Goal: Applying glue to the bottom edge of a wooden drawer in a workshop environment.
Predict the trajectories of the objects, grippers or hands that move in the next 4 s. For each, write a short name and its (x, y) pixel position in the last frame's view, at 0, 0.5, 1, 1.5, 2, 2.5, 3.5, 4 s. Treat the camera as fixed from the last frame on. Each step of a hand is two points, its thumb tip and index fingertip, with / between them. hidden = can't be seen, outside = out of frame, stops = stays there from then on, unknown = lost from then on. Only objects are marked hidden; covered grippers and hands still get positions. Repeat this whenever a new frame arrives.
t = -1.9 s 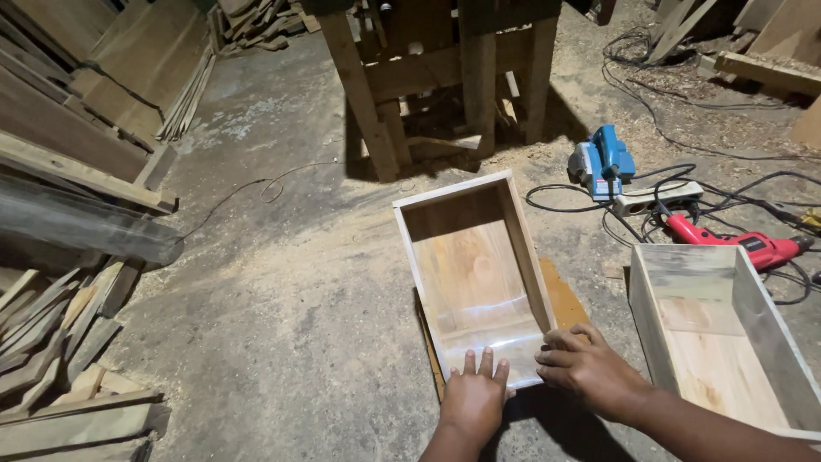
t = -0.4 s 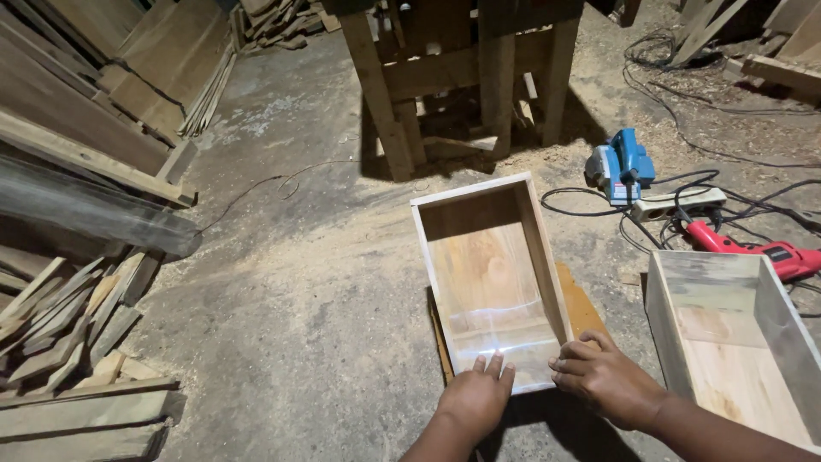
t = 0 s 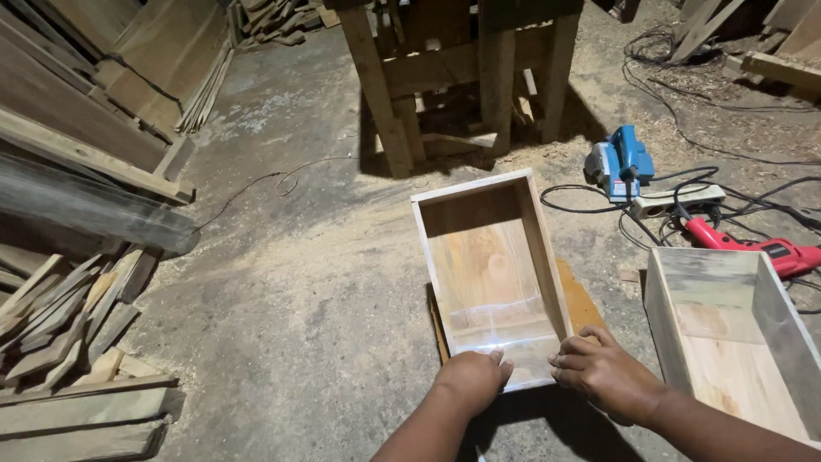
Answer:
left hand: (505, 369)/(495, 364) (498, 390)/(501, 369) (507, 390)/(504, 363) (496, 376)/(500, 370) (493, 377)/(490, 371) (483, 383)/(498, 370) (492, 378)/(495, 372) (500, 376)/(499, 379)

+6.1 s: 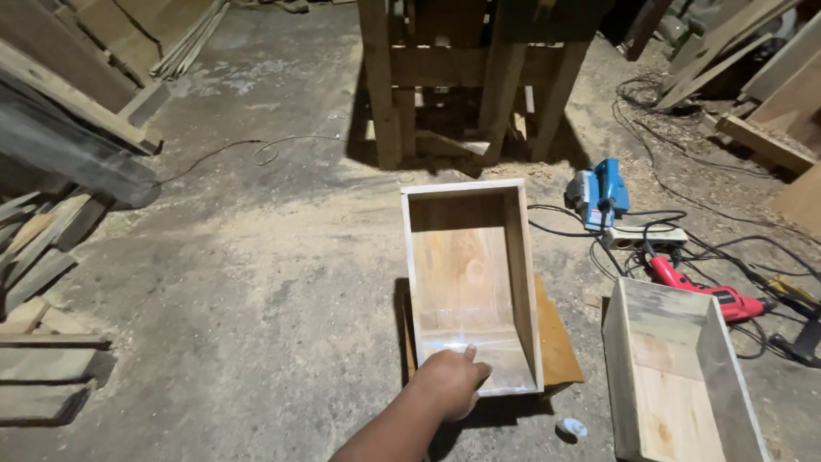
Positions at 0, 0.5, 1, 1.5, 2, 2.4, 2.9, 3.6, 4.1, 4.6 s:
left hand: (466, 388)/(479, 376) (476, 385)/(483, 377) (477, 390)/(494, 373) (479, 399)/(485, 363) (481, 401)/(480, 360) (476, 402)/(477, 365) (476, 399)/(477, 366) (480, 396)/(479, 362) (480, 382)/(488, 352) (482, 395)/(488, 351)

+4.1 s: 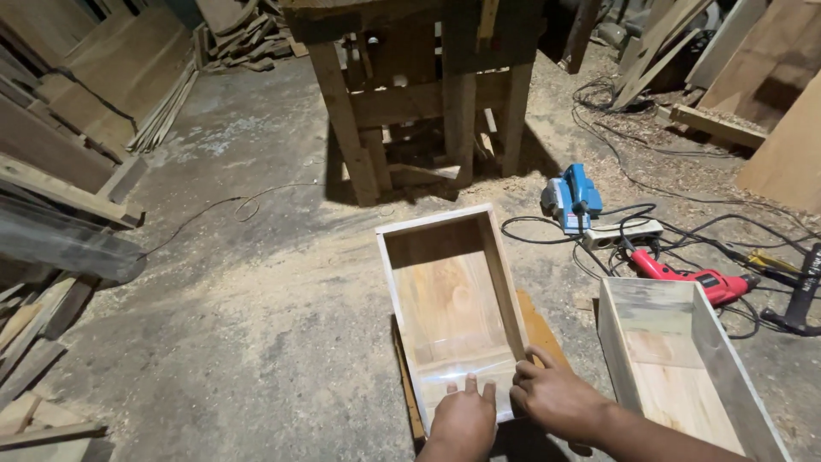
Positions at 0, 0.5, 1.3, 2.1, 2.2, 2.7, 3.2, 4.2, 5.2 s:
left hand: (484, 415)/(487, 382) (487, 429)/(487, 381) (486, 426)/(489, 383) (490, 431)/(490, 384) (490, 433)/(490, 384) (489, 432)/(489, 386) stops
right hand: (523, 408)/(526, 400) (527, 411)/(532, 403) (537, 418)/(532, 402) (533, 421)/(533, 407) (533, 420)/(533, 407) (534, 421)/(521, 394) (533, 422)/(529, 403) (534, 420)/(534, 408) (527, 424)/(533, 414)

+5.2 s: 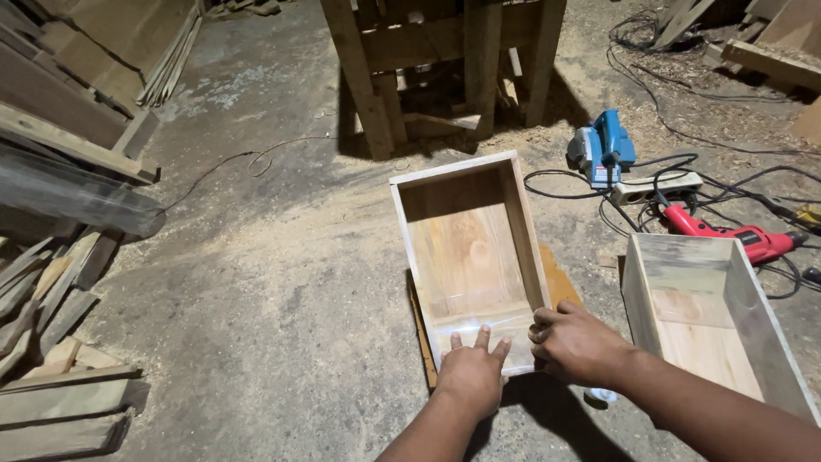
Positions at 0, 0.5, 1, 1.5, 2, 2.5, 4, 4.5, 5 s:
small white glue bottle: (600, 394) (600, 394) (600, 394) (600, 394) (604, 394) (607, 393) (535, 412) (535, 402) (535, 402)
right hand: (542, 372)/(548, 363) (542, 375)/(553, 364) (546, 379)/(548, 364) (537, 369)/(543, 362) (557, 372)/(539, 346) (624, 385)/(619, 359) (532, 421)/(518, 405) (530, 402)/(531, 413) (529, 398)/(533, 415)

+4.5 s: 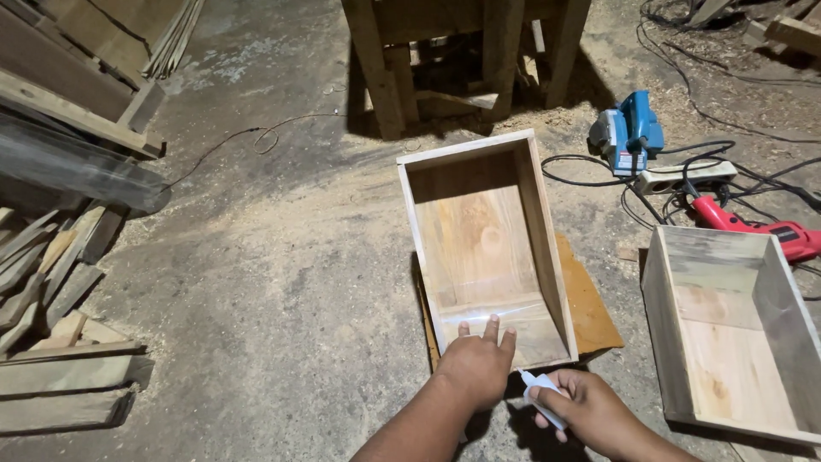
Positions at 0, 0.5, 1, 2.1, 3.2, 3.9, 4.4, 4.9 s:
small white glue bottle: (544, 397) (544, 396) (545, 395) (544, 392) (546, 398) (546, 400) (546, 403) (590, 379)
right hand: (537, 395)/(538, 406) (537, 391)/(540, 408) (538, 388)/(543, 406) (536, 390)/(538, 406) (550, 416)/(542, 389) (548, 419)/(543, 389) (549, 419)/(538, 372) (588, 394)/(582, 368)

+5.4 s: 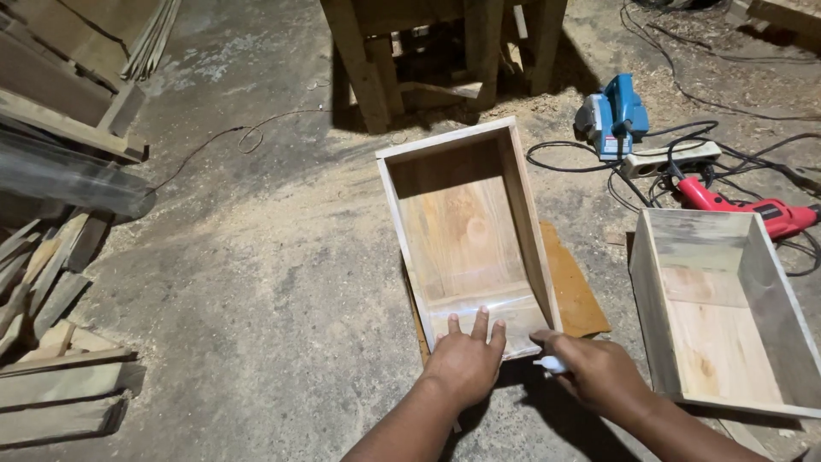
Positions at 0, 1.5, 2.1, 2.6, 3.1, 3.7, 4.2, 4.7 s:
left hand: (490, 356)/(498, 323) (483, 360)/(499, 323) (478, 357)/(498, 323) (480, 359)/(500, 322) (491, 366)/(498, 324) (478, 356)/(495, 325) (481, 372)/(504, 353) (488, 382)/(509, 352)
right hand: (555, 375)/(540, 338) (566, 365)/(554, 343) stops

